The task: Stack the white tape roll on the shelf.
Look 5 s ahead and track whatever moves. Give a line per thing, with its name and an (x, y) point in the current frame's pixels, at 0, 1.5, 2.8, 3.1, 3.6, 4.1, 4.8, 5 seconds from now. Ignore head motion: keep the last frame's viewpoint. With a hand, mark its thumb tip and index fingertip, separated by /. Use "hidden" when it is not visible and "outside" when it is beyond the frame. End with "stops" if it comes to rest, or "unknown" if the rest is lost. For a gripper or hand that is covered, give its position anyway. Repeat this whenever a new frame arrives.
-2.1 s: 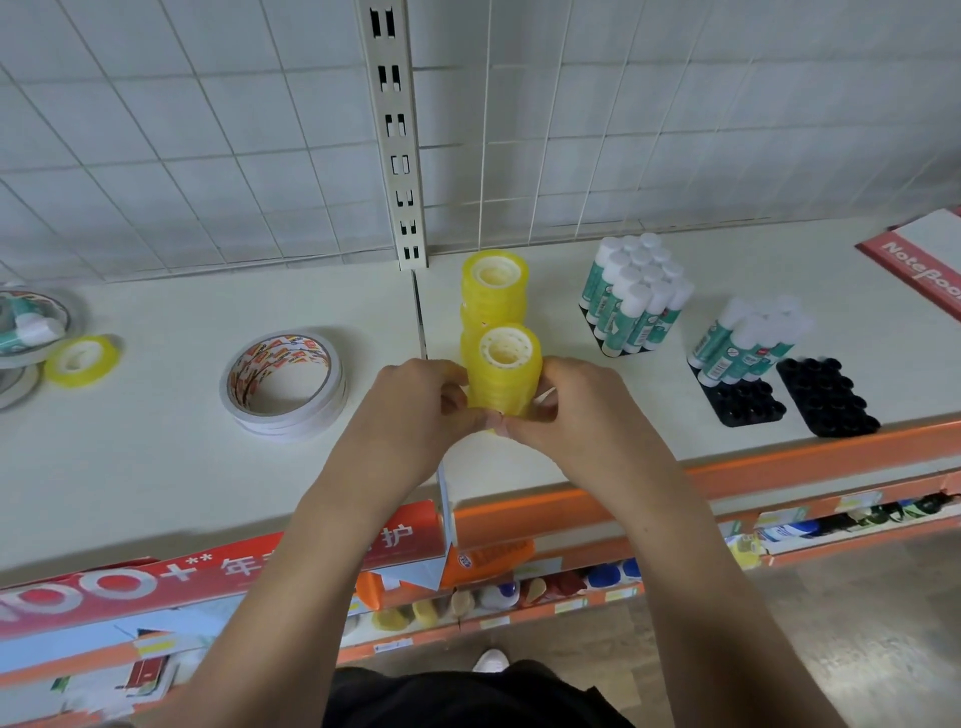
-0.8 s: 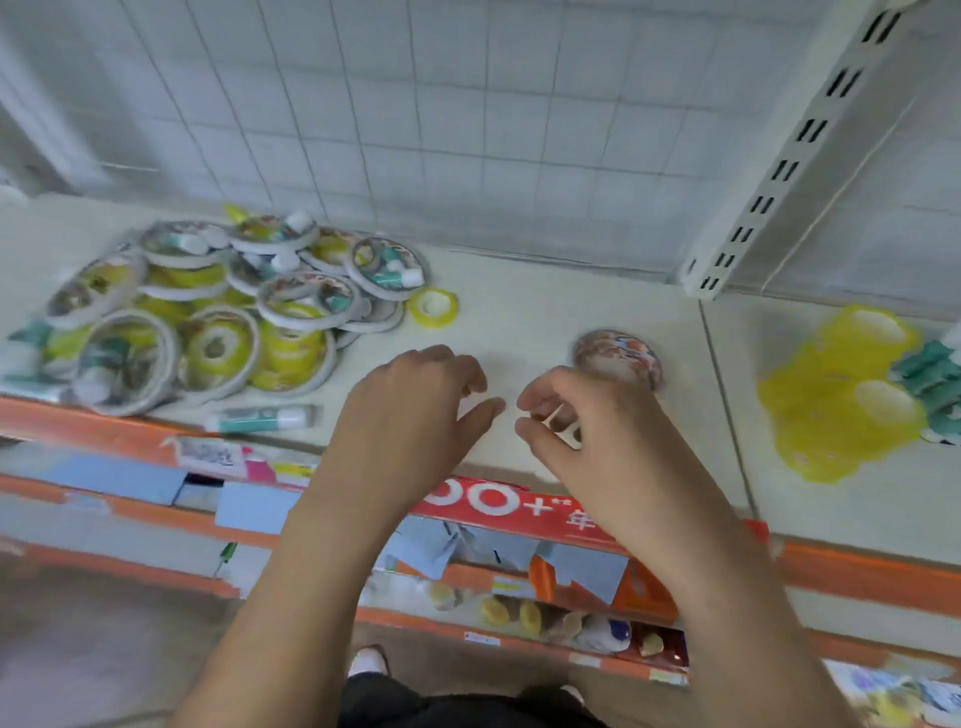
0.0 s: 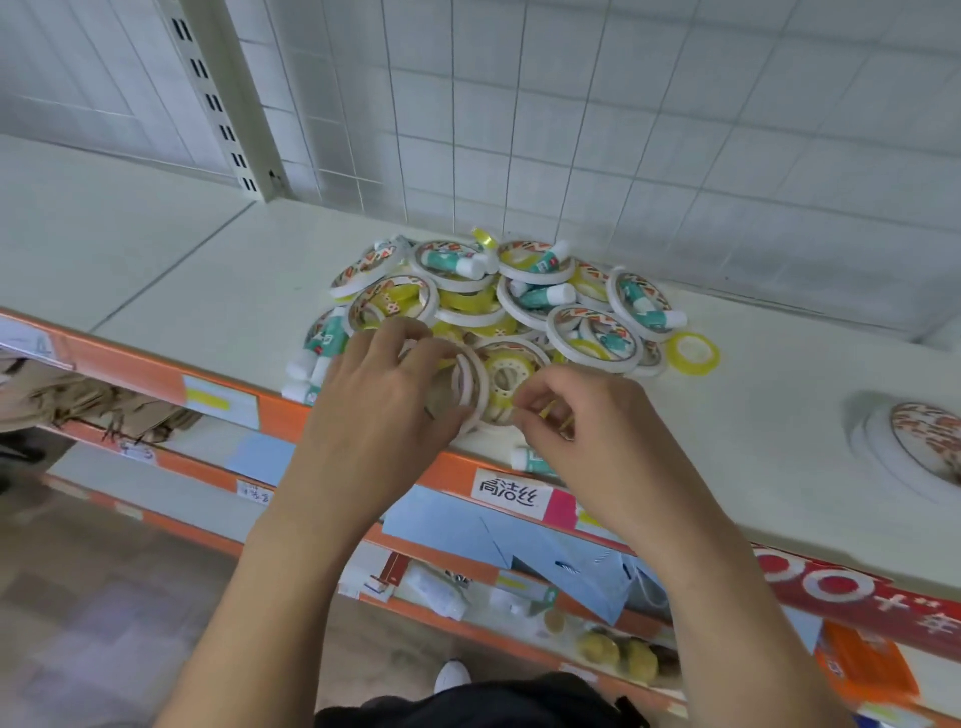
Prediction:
white tape roll: (444, 386) (554, 346) (960, 417) outside (954, 436) (960, 435) outside outside
white tape roll: (593, 338) (641, 340) outside outside outside outside hidden hidden
left hand: (459, 412)/(448, 357) (588, 385)/(560, 307) outside outside (954, 508)/(897, 415) (953, 501)/(889, 423) (740, 427)/(709, 385) (647, 410)/(631, 374)
right hand: (518, 410)/(515, 403) (603, 365)/(637, 344) (944, 496)/outside outside outside/(959, 442) outside (759, 411)/(747, 382) (670, 401)/(662, 376)

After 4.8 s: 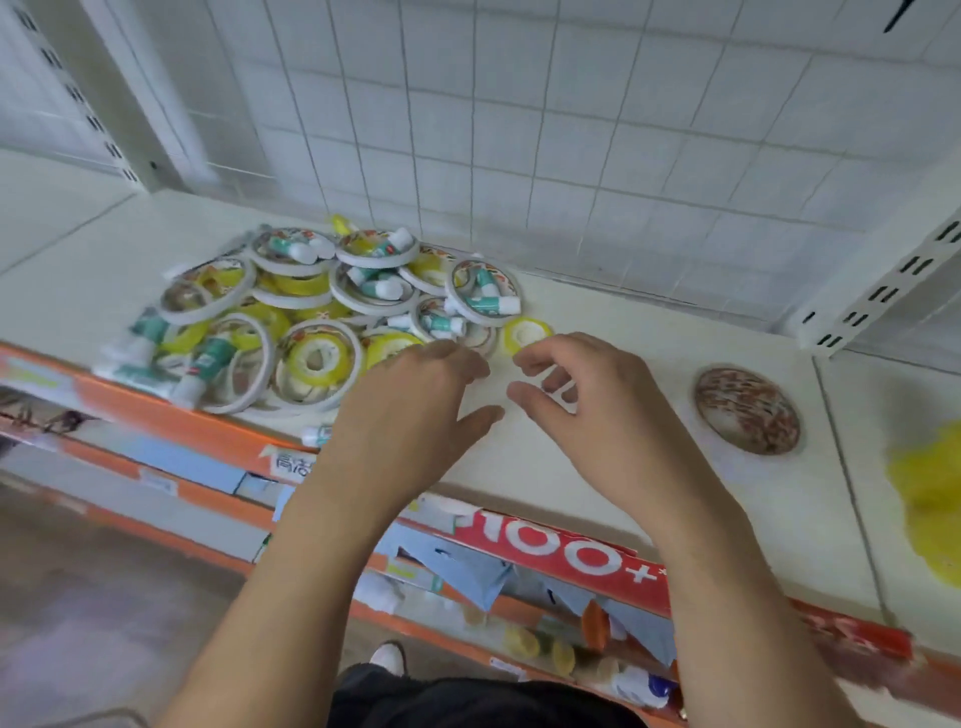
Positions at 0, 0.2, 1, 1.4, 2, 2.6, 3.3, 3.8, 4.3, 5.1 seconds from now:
yellow tape roll: (318, 359) (318, 359) (322, 357) (312, 351) (619, 441) (942, 521) outside outside outside outside
yellow tape roll: (393, 351) (393, 351) (382, 350) (386, 369) (703, 469) outside outside outside stops
left hand: (504, 402)/(490, 363) (415, 385)/(411, 352) (316, 379)/(325, 333) (312, 380)/(323, 315) (626, 470)/(657, 398) (958, 564)/outside outside outside outside outside/(913, 516)
right hand: (512, 386)/(513, 359) (436, 377)/(435, 353) (362, 370)/(376, 316) (373, 389)/(389, 335) (661, 485)/(682, 422) outside outside outside outside outside

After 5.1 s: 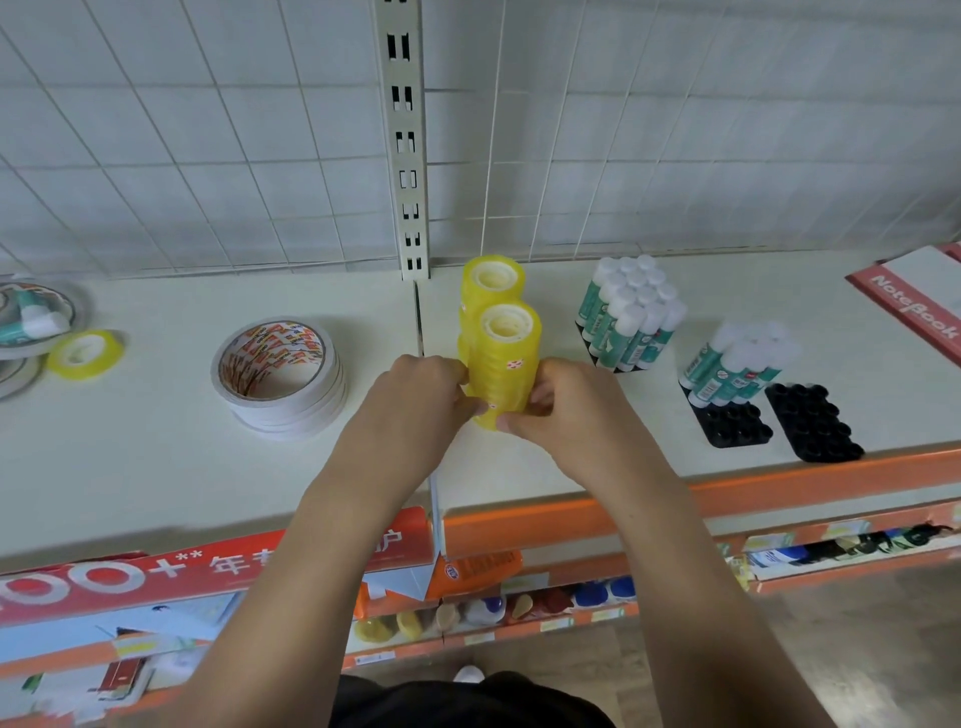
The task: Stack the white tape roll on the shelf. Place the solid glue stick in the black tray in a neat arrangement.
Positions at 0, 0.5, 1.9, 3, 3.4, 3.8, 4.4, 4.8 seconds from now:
green and white glue stick: outside outside outside (60, 499) (473, 498) (694, 466) (739, 441) (787, 430)
green and white glue stick: hidden hidden hidden outside (384, 484) (605, 463) (673, 450) (751, 458)
left hand: (483, 396)/(459, 400) (360, 425)/(352, 433) outside outside (339, 504)/(388, 462) (578, 482)/(615, 445) (679, 454)/(696, 428) (752, 436)/(743, 420)
right hand: (491, 421)/(520, 401) (369, 465)/(384, 457) outside (35, 518)/(45, 490) (467, 514)/(457, 486) (698, 478)/(684, 452) (741, 453)/(728, 423) (791, 439)/(772, 409)

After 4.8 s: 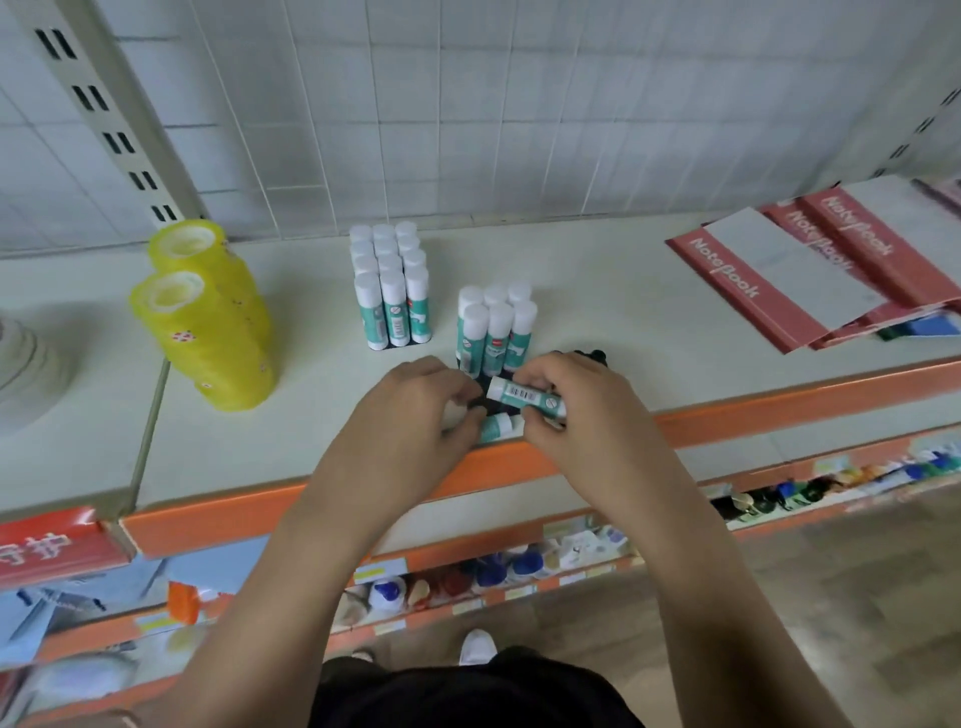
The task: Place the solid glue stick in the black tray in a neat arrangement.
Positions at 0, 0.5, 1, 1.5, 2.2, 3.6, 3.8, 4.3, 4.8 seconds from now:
green and white glue stick: (526, 396) (535, 386) (540, 350) (532, 351) stops
green and white glue stick: (493, 428) (485, 429) (485, 429) (485, 429) (490, 428) (503, 360) (509, 358) (511, 354) (477, 377)
left hand: (480, 405)/(482, 389) (493, 388)/(487, 394) (488, 387)/(491, 392) (489, 387)/(491, 387) (489, 421)/(482, 416) (497, 354)/(496, 329) (505, 357)/(504, 336) (511, 348)/(505, 338) (164, 426)/(151, 396)
right hand: (526, 405)/(514, 375) (526, 387)/(522, 349) (533, 359)/(537, 319) (530, 356)/(538, 317) (525, 378)/(536, 365) (523, 398)/(505, 384) (528, 398)/(508, 396) (524, 405)/(505, 394) (212, 469)/(196, 415)

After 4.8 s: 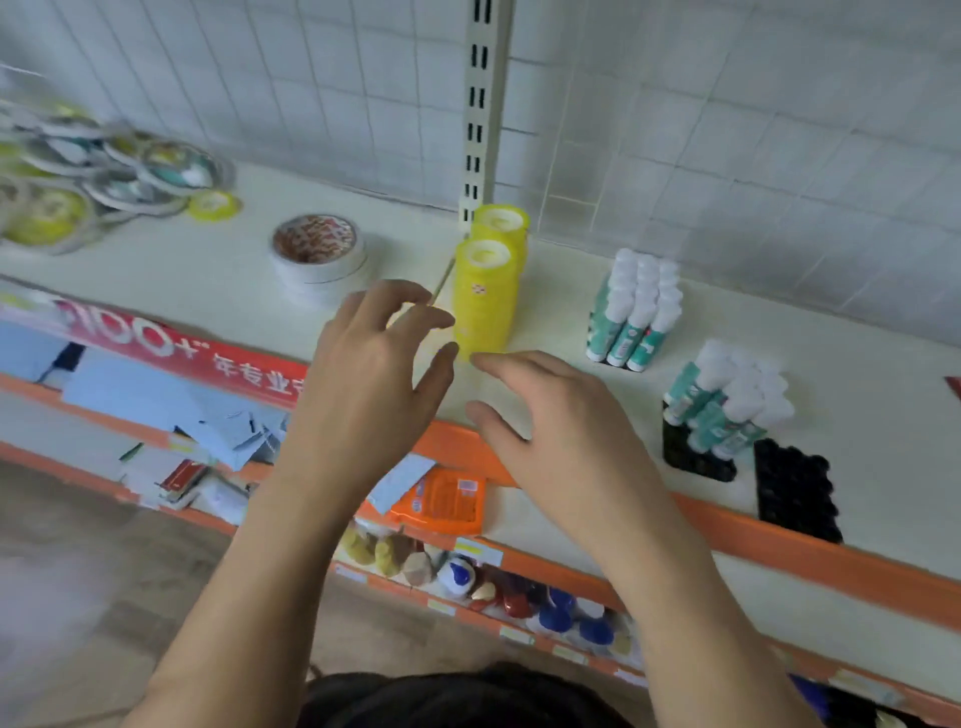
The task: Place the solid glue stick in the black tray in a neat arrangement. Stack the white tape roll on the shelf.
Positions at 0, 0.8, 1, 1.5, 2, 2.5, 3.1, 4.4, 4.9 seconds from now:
white tape roll: hidden outside outside outside outside outside outside (241, 188) (294, 217)
white tape roll: hidden outside outside outside outside outside outside (302, 231) (307, 244)
left hand: (446, 349)/(443, 324) outside outside outside outside outside outside (235, 228)/(279, 169) (278, 264)/(336, 184)
right hand: (471, 396)/(470, 351) outside outside outside outside outside outside (248, 262)/(300, 198) (290, 282)/(344, 241)

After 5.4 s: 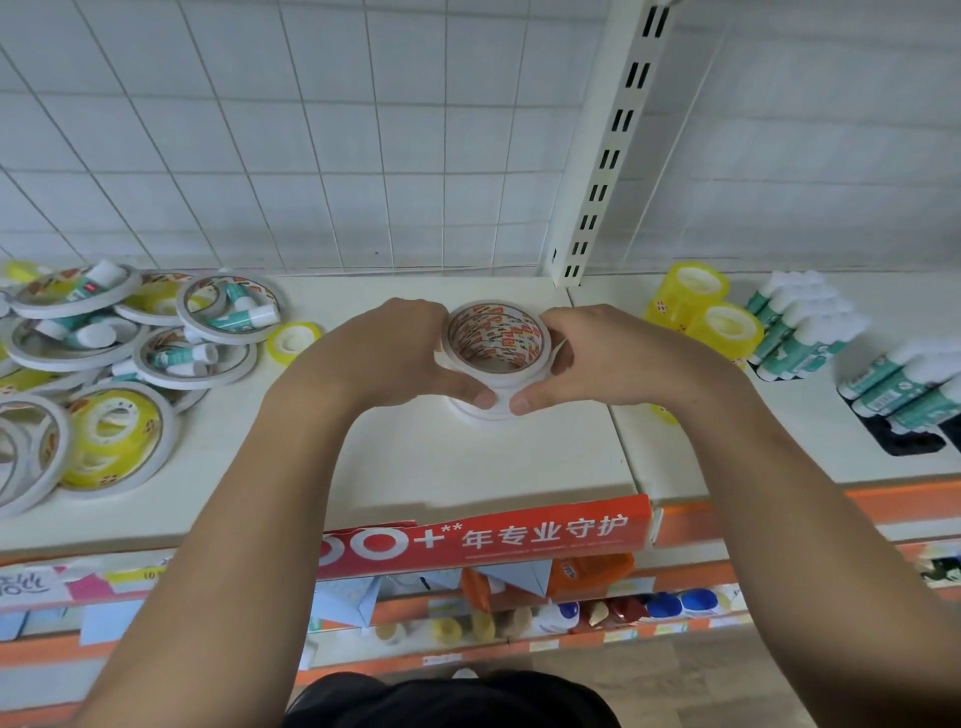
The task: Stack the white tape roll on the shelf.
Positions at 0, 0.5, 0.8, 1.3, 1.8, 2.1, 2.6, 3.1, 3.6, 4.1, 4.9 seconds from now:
white tape roll: (15, 453) (15, 453) (15, 453) (15, 453) (15, 453) (14, 449) outside (104, 379) (328, 302) (451, 306) (502, 326)
white tape roll: (114, 437) (114, 437) (114, 437) (114, 437) (114, 437) (113, 434) (161, 417) (260, 397) (455, 319) (499, 332) (503, 348)
left hand: (497, 401)/(461, 346) (493, 399)/(458, 352) (484, 414)/(448, 348) (283, 425)/(275, 399) outside (5, 537)/(19, 408) outside (78, 451)/(126, 337) (338, 350)/(347, 269) (472, 346)/(464, 266) (493, 390)/(453, 345)
right hand: (509, 406)/(521, 352) (507, 410)/(528, 355) (505, 429)/(539, 381) (286, 439)/(302, 407) outside (1, 486)/(42, 425) (14, 492)/(80, 376) (152, 454)/(204, 348) (410, 366)/(422, 273) (462, 395)/(465, 323) (503, 403)/(519, 365)

